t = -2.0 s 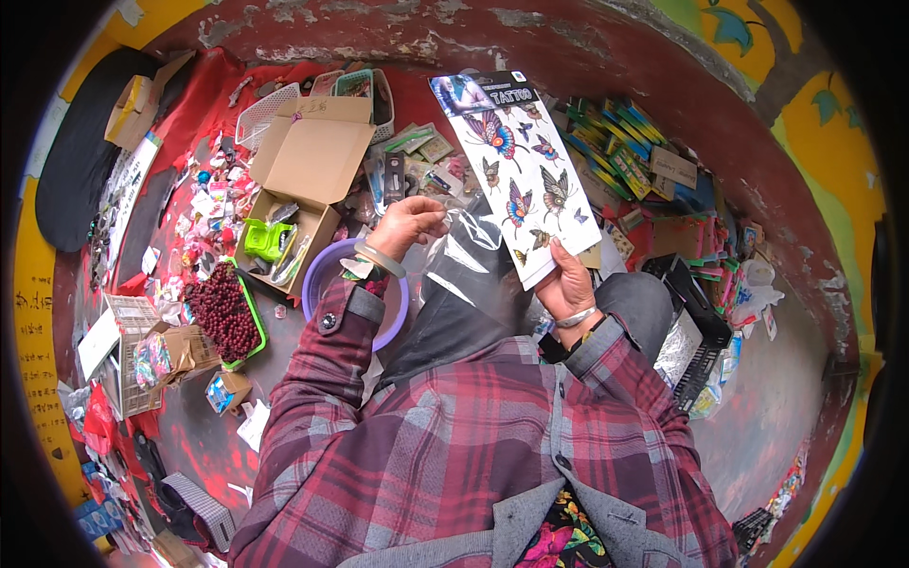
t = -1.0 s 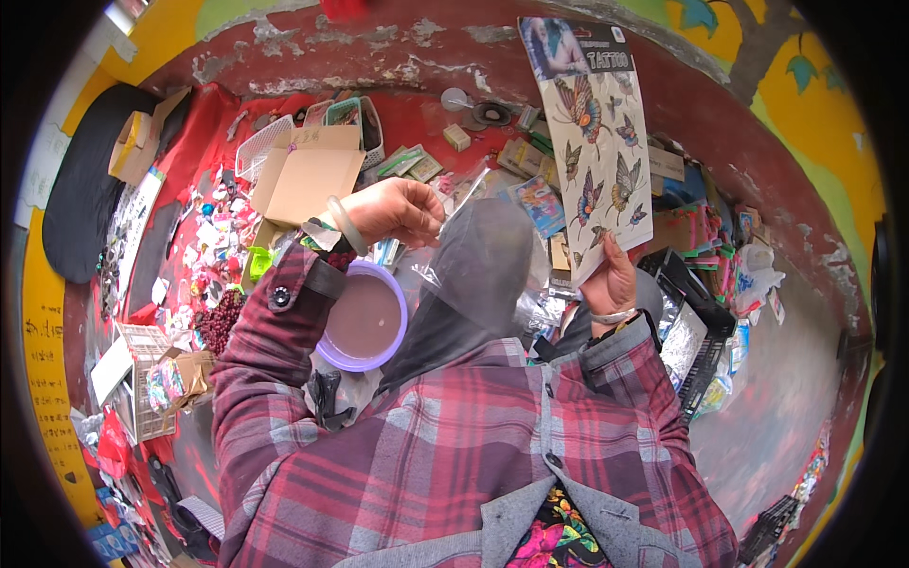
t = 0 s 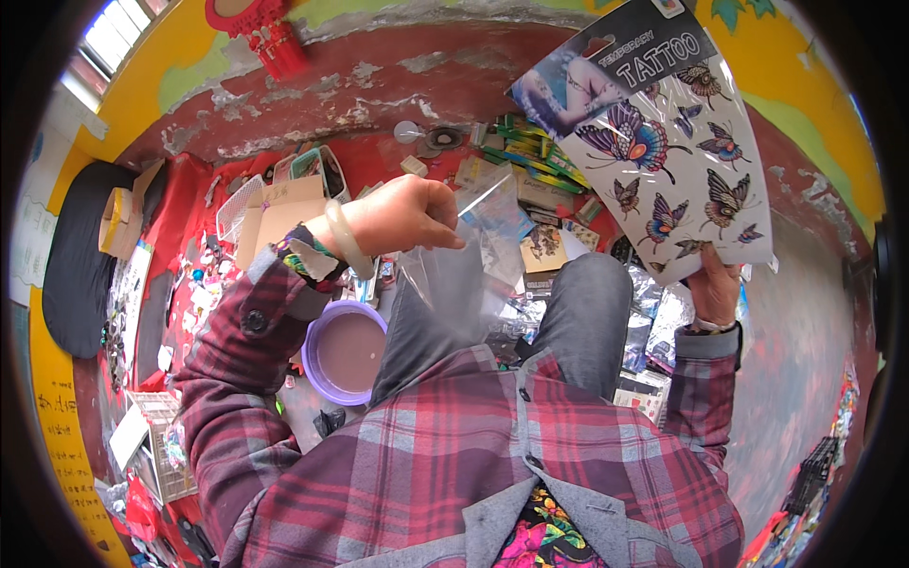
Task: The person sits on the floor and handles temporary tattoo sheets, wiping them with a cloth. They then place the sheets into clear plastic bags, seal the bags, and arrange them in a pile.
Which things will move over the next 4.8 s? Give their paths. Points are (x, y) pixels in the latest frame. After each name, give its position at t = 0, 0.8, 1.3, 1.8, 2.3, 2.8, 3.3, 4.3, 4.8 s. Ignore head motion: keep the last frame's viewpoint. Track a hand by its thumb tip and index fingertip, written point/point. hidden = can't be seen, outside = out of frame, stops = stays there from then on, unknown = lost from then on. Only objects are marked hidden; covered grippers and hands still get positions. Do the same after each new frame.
butterfly tattoo sheet: (665, 149) (581, 97) (737, 156) (685, 236) (680, 264) (684, 271) (676, 267) (692, 282) (708, 345)
clear plastic bag: (457, 263) (557, 261) (611, 261) (590, 310) (589, 301) (596, 312) (589, 322) (598, 304) (601, 308)
left hand: (451, 242)/(442, 231) (542, 151)/(561, 131) (619, 175)/(616, 145) (643, 283)/(617, 298) (621, 300)/(618, 291) (617, 301)/(649, 295) (622, 299)/(647, 297) (615, 286)/(624, 286) (619, 288)/(628, 288)
right hand: (709, 249)/(711, 219) (711, 214)/(690, 172) (719, 278)/(698, 238) (684, 338)/(672, 312) (668, 348)/(662, 337) (680, 356)/(671, 339) (677, 359)/(671, 337) (705, 363)/(707, 346) (748, 402)/(754, 377)

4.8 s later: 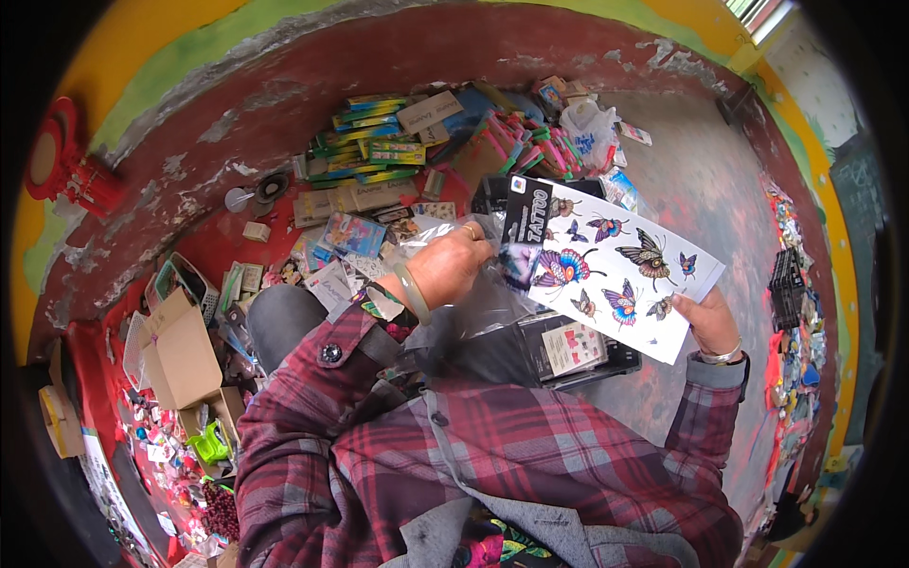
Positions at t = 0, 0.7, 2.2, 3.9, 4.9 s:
butterfly tattoo sheet: (604, 266) (594, 287) (584, 288) (569, 250) (555, 260)
clear plastic bag: (469, 291) (468, 293) (454, 290) (428, 299) (419, 297)
left hand: (478, 262)/(487, 257) (477, 266)/(485, 259) (454, 223)/(452, 233) (433, 218)/(424, 231) (427, 214)/(421, 229)
right hand: (676, 299)/(671, 271) (677, 295)/(671, 286) (675, 295)/(657, 277) (649, 237)/(639, 229) (640, 240)/(629, 236)

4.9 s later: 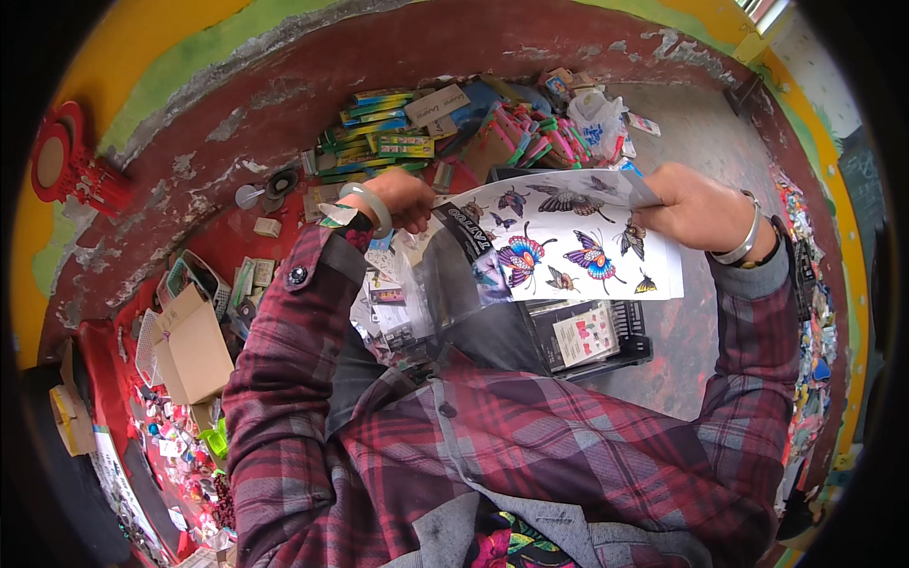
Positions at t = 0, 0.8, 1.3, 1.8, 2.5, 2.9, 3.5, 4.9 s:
butterfly tattoo sheet: (557, 241) (553, 233) (544, 239) (539, 265) (529, 295) (513, 286) (513, 278) (458, 265)
clear plastic bag: (426, 284) (428, 288) (423, 285) (419, 286) (462, 281) (494, 278) (501, 271) (458, 265)
left hand: (432, 202)/(427, 217) (433, 210)/(426, 221) (436, 209)/(429, 220) (446, 211)/(438, 220) (487, 223)/(476, 220) (405, 285)/(411, 302) (430, 273)/(435, 279) (487, 350)/(498, 345)
right hand: (642, 220)/(631, 216) (629, 207)/(626, 204) (620, 219)/(612, 217) (619, 263)/(601, 239) (588, 323)/(580, 293) (574, 333)/(570, 303) (571, 331)/(566, 303) (526, 296)/(513, 280)

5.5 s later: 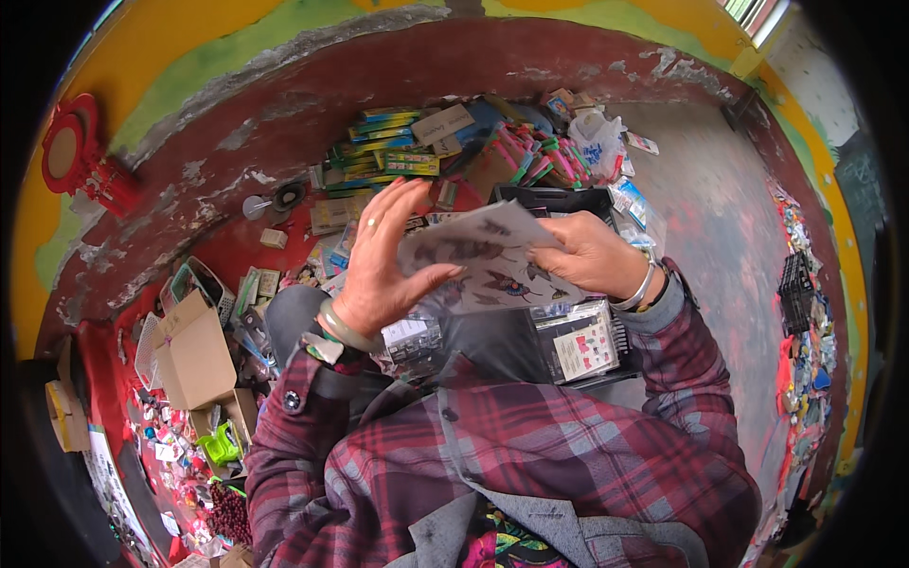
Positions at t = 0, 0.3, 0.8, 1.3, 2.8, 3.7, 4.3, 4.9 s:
butterfly tattoo sheet: (483, 261) (466, 283) (435, 291) (382, 272) (431, 336) (410, 335) (411, 339) (368, 316)
clear plastic bag: (483, 261) (466, 283) (435, 291) (382, 272) (430, 331) (410, 333) (410, 337) (368, 316)
left hand: (455, 263)/(439, 207) (433, 277)/(442, 264) (399, 282)/(412, 271) (323, 259)/(329, 239) (400, 346)/(419, 330) (403, 351)/(427, 316) (407, 355)/(428, 316) (396, 345)/(405, 318)
right hand: (535, 255)/(524, 245) (503, 256)/(492, 251) (457, 234)/(449, 248) (482, 168)/(447, 170) (445, 287)/(444, 287) (442, 324)/(434, 306) (444, 317)/(443, 312) (469, 328)/(443, 317)

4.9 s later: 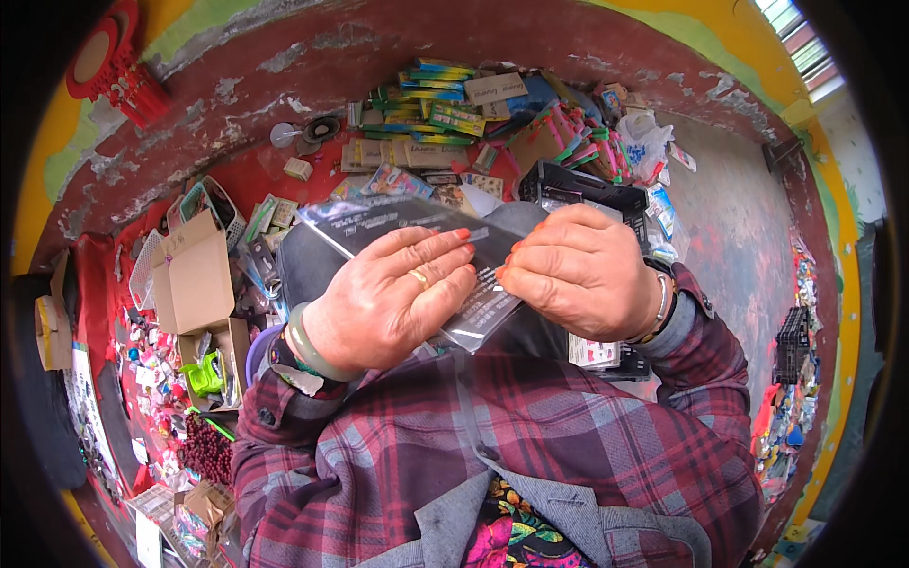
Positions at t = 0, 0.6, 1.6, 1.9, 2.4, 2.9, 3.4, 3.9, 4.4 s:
butterfly tattoo sheet: (426, 256) (469, 293) (431, 265) (463, 322) (475, 319) (472, 328) (461, 326) stops
clear plastic bag: (426, 256) (469, 290) (431, 265) (463, 322) (475, 314) (468, 323) (458, 321) stops
left hand: (447, 295)/(468, 266) (447, 301)/(469, 267) (443, 316)/(461, 289) (437, 312)/(464, 296) (440, 339)/(458, 302) (437, 301)/(443, 317) (422, 295)/(441, 307) (424, 295)/(431, 306) (426, 312)/(429, 309)
right hand: (532, 292)/(513, 274) (510, 284)/(511, 268) (514, 343)/(484, 306) (508, 333)/(488, 312) (481, 291)/(478, 310) (473, 308)/(474, 313) (498, 331)/(474, 308) (482, 333)/(482, 310) (483, 319)/(479, 309)

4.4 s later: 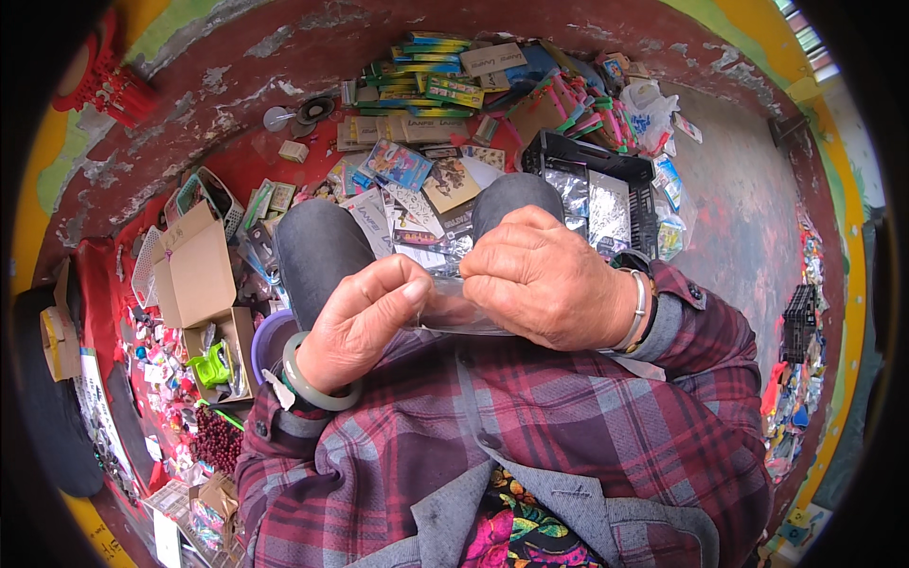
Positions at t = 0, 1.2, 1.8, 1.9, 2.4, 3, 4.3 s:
butterfly tattoo sheet: (457, 315) (461, 257) (470, 261) (449, 243) (411, 230) (408, 248) (455, 202)
clear plastic bag: (454, 310) (461, 257) (470, 261) (449, 243) (411, 225) (407, 241) (456, 199)
left hand: (423, 296)/(427, 292) (419, 264)/(437, 242) (416, 266)/(431, 243) (390, 255)/(401, 226) (299, 215)/(317, 178) (289, 261)/(300, 219) (351, 182)/(363, 101)
right hand: (485, 301)/(480, 291) (525, 248)/(526, 214) (583, 162)/(575, 136) (611, 131)/(593, 87) (501, 166)/(476, 151) (516, 175)/(502, 165) (577, 179)/(567, 183)

